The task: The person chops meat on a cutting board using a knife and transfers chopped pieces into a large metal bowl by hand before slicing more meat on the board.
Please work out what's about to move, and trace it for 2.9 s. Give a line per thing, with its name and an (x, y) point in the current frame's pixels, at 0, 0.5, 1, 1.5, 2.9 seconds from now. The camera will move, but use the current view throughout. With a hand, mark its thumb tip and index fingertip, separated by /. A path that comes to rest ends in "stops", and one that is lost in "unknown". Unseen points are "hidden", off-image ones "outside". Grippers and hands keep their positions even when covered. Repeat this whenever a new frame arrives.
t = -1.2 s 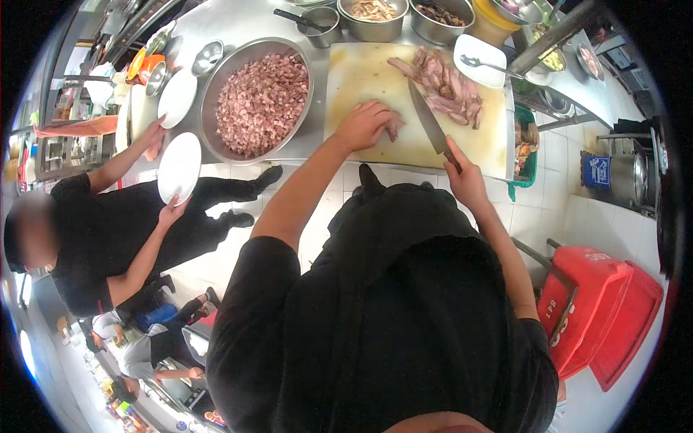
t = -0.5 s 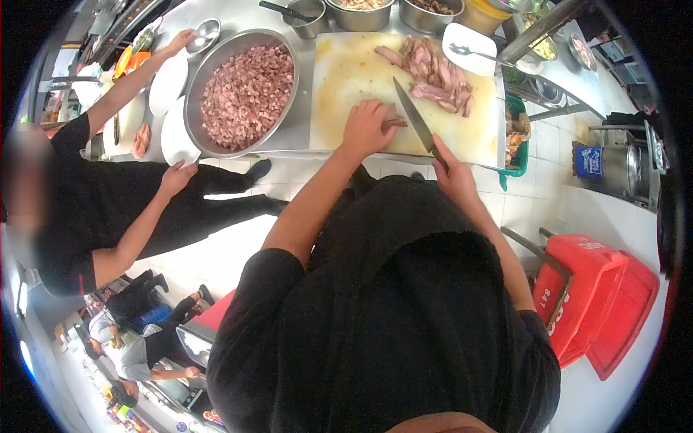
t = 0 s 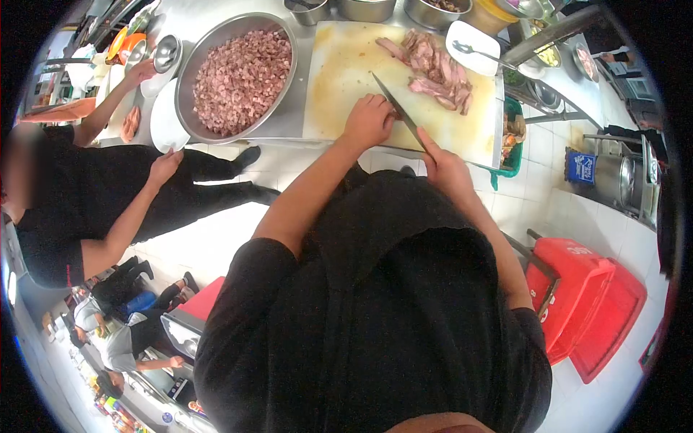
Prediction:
chef's knife: (404, 115) (402, 104) (394, 100) (390, 99) (377, 105)
small bunch of meat strips: (392, 115) (394, 113) (388, 113) (383, 114) (375, 114)
left hand: (390, 119)/(391, 110) (390, 117)/(391, 111) (390, 117)/(389, 110) (388, 120)/(386, 112) (370, 119)/(372, 117)
right hand: (425, 158)/(420, 127) (420, 143)/(416, 113) (413, 137)/(407, 106) (410, 136)/(404, 106) (404, 143)/(392, 112)

